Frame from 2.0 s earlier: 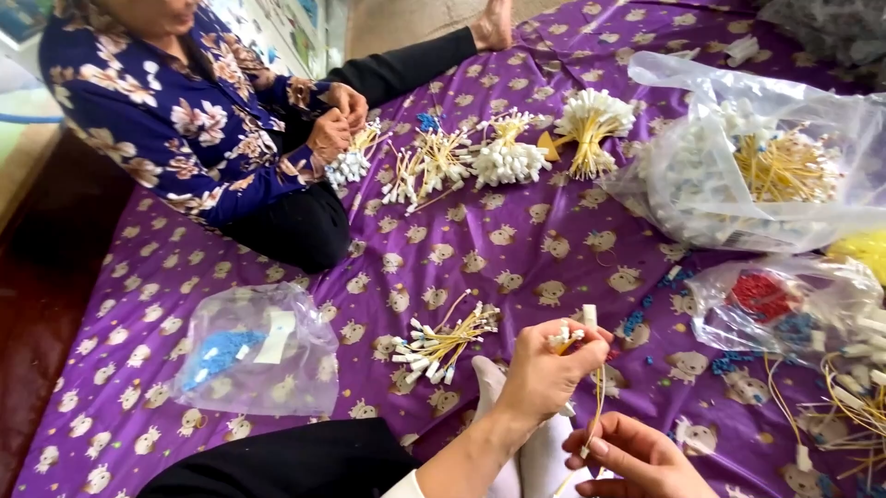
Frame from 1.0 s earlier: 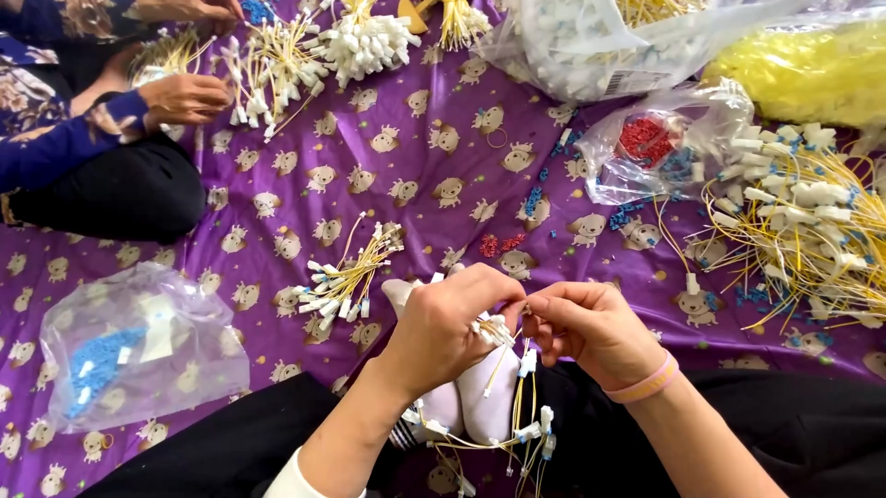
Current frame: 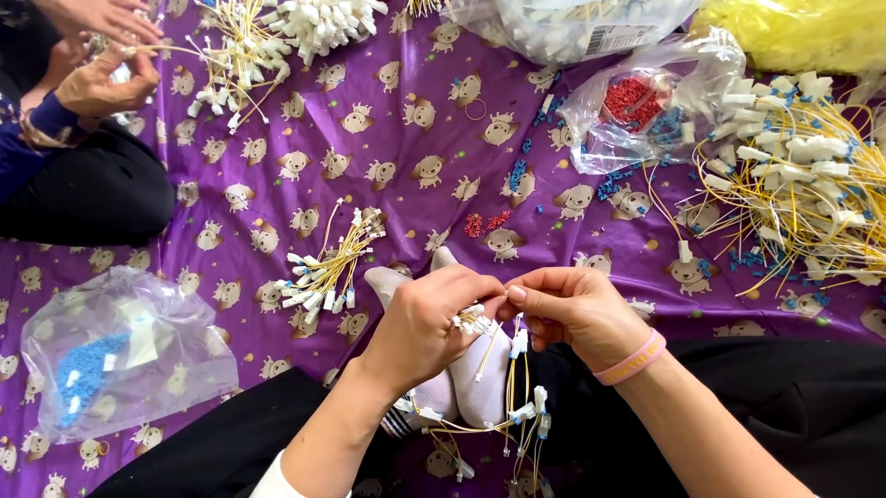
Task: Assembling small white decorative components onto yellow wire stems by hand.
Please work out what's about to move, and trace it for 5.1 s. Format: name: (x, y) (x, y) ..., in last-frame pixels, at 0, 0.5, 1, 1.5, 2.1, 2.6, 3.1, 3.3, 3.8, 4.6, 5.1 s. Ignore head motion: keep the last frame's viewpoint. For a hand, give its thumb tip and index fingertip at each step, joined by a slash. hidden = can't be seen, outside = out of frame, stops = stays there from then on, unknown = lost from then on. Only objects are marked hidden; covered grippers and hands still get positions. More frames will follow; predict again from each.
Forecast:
large bundle of yellow wires with white connectors: (109, 62) (109, 62) (109, 62) (109, 62) (109, 62) (109, 62) (109, 62) (369, 154) (341, 206) (490, 356) (490, 356)
small bunch of yellow wires: (471, 321) (459, 313) (435, 274) (458, 207) (345, 215) hidden hidden hidden hidden hidden hidden
yellow wire with white ends: hidden hidden hidden hidden hidden hidden hidden hidden (585, 304) (618, 291) (594, 276)
left hand: (495, 297)/(506, 298) (502, 295)/(510, 294) (468, 270)/(483, 291) (455, 217)/(457, 207) (376, 214)/(328, 190) (339, 291)/(330, 247) (172, 152)/(245, 160) (273, 125)/(319, 149) (318, 173)/(329, 139) (475, 330)/(473, 276) (510, 199)/(502, 195)
right hand: (515, 290)/(506, 290) (514, 286)/(508, 294) (566, 264)/(549, 255) (491, 359)/(499, 358) (515, 302)/(506, 283) (368, 277)/(399, 239) (551, 271)/(539, 264) (551, 276)/(538, 270) (559, 240)/(541, 231) (643, 265)/(641, 258) (628, 251)/(613, 250)

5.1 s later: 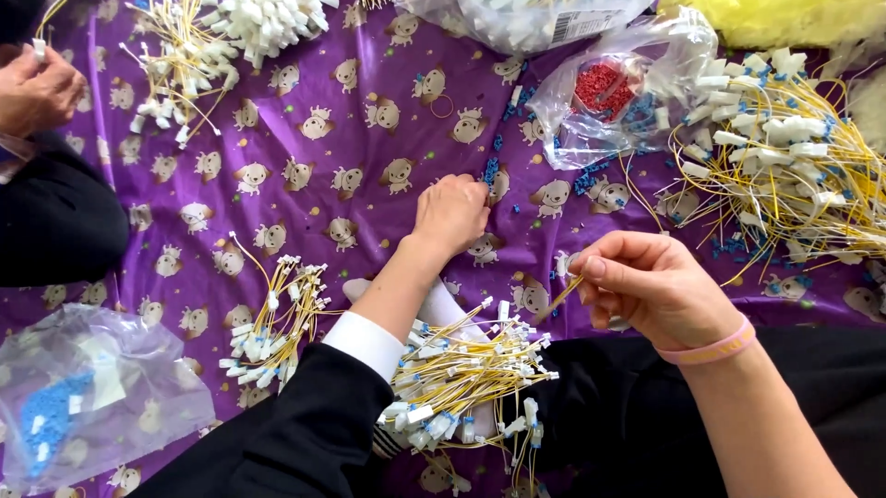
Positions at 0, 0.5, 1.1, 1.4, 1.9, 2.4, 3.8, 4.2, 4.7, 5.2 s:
yellow wire with white ends: (565, 293) (526, 277) (526, 271) (523, 274) (519, 278) (526, 304) hidden hidden hidden hidden
left hand: (481, 208)/(473, 204) (502, 221)/(508, 224) (533, 247)/(536, 246) (527, 259)/(532, 254) (508, 274)/(521, 267) (517, 288)/(518, 269) (506, 268)/(499, 268) (500, 271)/(506, 259) stops
right hand: (598, 267)/(583, 265) (546, 242)/(537, 244) (543, 237)/(531, 242) (539, 243)/(525, 250) (529, 262)/(521, 272) (518, 274)/(512, 278) (510, 251)/(504, 252) (511, 254)/(506, 261) (525, 243)/(522, 256) (517, 247)/(515, 261)

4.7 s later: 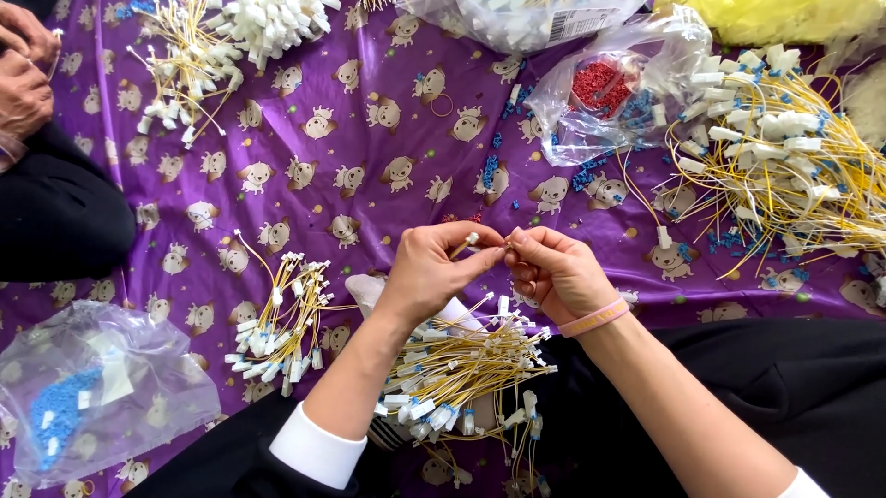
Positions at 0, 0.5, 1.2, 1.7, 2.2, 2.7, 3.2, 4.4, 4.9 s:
small bunch of yellow wires: (468, 242) (476, 245) (458, 221) (476, 192) (476, 223) (453, 252) (455, 260) (413, 219) (539, 220)
yellow wire with white ends: hidden hidden hidden (475, 300) (470, 276) (480, 279) (488, 266) hidden hidden
yellow wire with white ends: hidden hidden hidden hidden hidden hidden hidden (460, 337) (468, 310)
left hand: (495, 259)/(500, 247) (497, 257)/(503, 247) (514, 260)/(514, 240) (471, 200)/(472, 196) (482, 241)/(476, 238) (484, 261)/(493, 250) (479, 269)/(488, 261) (440, 213)/(454, 233) (525, 228)/(523, 223)
right hand: (518, 232)/(516, 244) (510, 235)/(508, 249) (507, 241)/(504, 252) (494, 300)/(499, 294) (494, 247)/(492, 246) (494, 249)/(486, 253) (501, 259)/(497, 255) (471, 345)/(485, 344) (492, 314)/(476, 308)

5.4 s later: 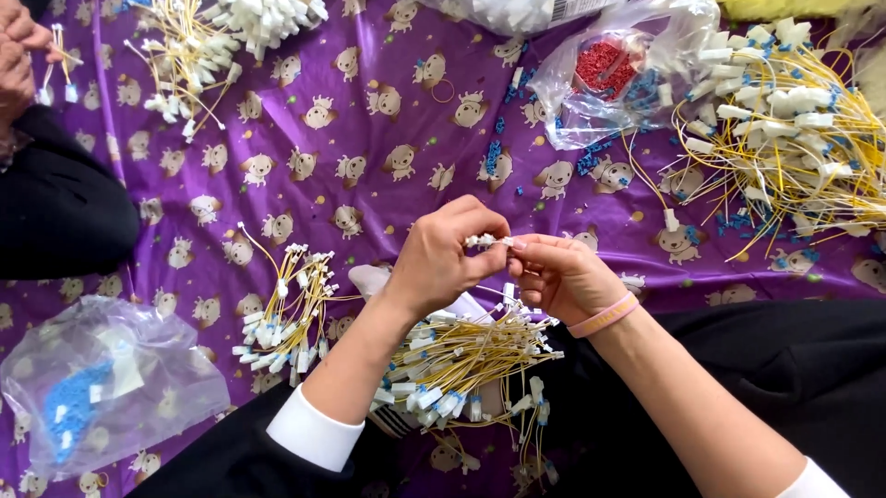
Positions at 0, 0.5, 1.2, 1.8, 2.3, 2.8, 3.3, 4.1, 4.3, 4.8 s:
small bunch of yellow wires: (480, 242) (459, 251) (461, 263) (402, 200) (482, 199) (492, 196) (459, 224) (465, 259) (466, 259) (476, 265)
yellow wire with white ends: hidden hidden hidden (463, 294) (481, 262) (479, 263) (487, 264) (504, 256) stops
left hand: (505, 249)/(505, 241) (484, 260)/(496, 248) (490, 254)/(501, 247) (423, 199)/(439, 218) (475, 208)/(472, 200) (477, 204)/(478, 197) (492, 236)/(498, 231) (493, 261)/(500, 246) (489, 264)/(497, 251) (492, 254)/(509, 250)
right hand: (518, 242)/(509, 246) (511, 236)/(500, 236) (509, 235)/(506, 250) (508, 302)/(510, 303) (515, 267)/(505, 252) (511, 273)/(504, 263) (509, 247)/(502, 246) (515, 233)/(509, 237) (511, 236)/(508, 247) (510, 230)/(509, 247)

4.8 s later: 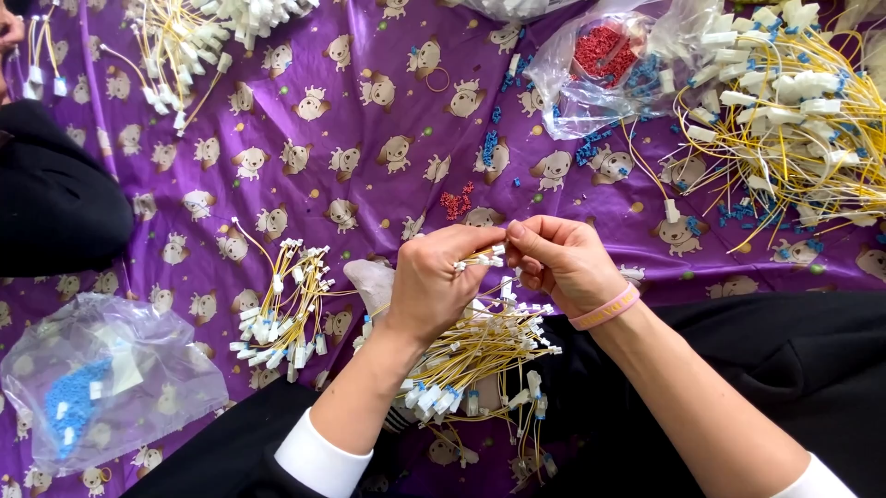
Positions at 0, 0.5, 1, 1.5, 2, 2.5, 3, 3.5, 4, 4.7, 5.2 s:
small bunch of yellow wires: (478, 259) (470, 228) (336, 163) (482, 167) (480, 238) (457, 236) (468, 258) (473, 263) (474, 233) (440, 181) (477, 159)
yellow wire with white ends: hidden hidden (463, 256) (471, 254) (507, 245) (490, 248) (502, 256) (503, 249) (506, 246) hidden hidden
yellow wire with white ends: hidden hidden hidden hidden hidden hidden hidden hidden hidden (430, 287) (450, 270)
left hand: (494, 247)/(512, 243) (508, 250)/(505, 236) (359, 154)/(378, 172) (466, 183)/(459, 175) (498, 241)/(505, 225) (486, 245)/(492, 232) (503, 254)/(507, 241) (497, 243)/(508, 240) (504, 261)/(506, 232) (435, 190)/(437, 189) (464, 174)/(464, 170)
right hand: (512, 222)/(511, 240) (505, 229)/(505, 241) (501, 272)/(499, 270) (506, 259)/(498, 247) (517, 220)/(502, 223) (509, 240)/(496, 217) (516, 236)/(508, 257) (512, 233)/(508, 249) (503, 238)/(501, 249) (463, 286)/(460, 280) (473, 261)/(468, 242)

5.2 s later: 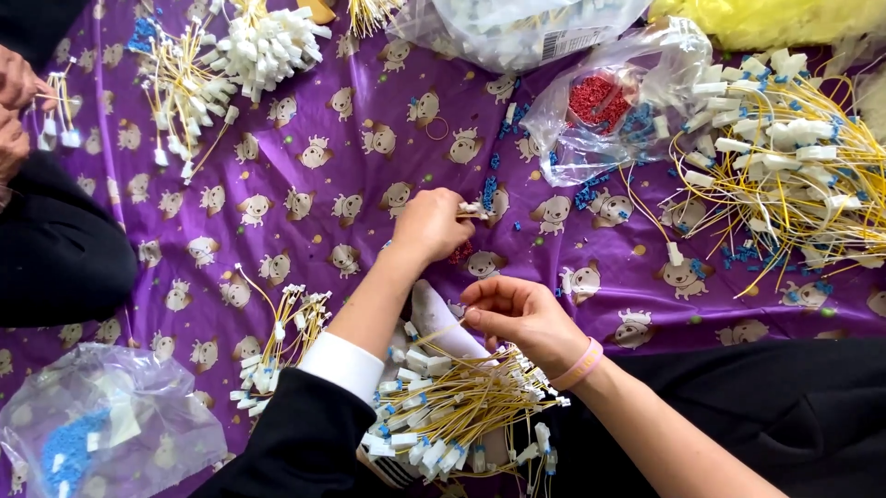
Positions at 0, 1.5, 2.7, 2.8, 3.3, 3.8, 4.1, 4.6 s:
small bunch of yellow wires: (471, 210) (442, 267) (443, 285) (445, 284) (355, 224) (467, 221) (448, 234) (455, 306)
yellow wire with white ends: (443, 329) (488, 287) (477, 300) (480, 301) hidden hidden hidden hidden
yellow wire with white ends: hidden hidden hidden hidden (507, 351) (477, 342) (459, 305) (485, 295)
left hand: (458, 226)/(458, 221) (494, 288)/(493, 277) (493, 315)/(492, 287) (487, 314)/(479, 281) (374, 224)/(386, 244) (458, 234)/(451, 228) (461, 253)/(458, 248) (467, 308)/(485, 294)
right hand: (466, 320)/(462, 300) (494, 279)/(486, 280) (477, 297)/(473, 300) (485, 292)/(481, 296) (538, 354)/(533, 351) (500, 326)/(494, 319) (492, 280)/(484, 275) (496, 289)/(485, 286)

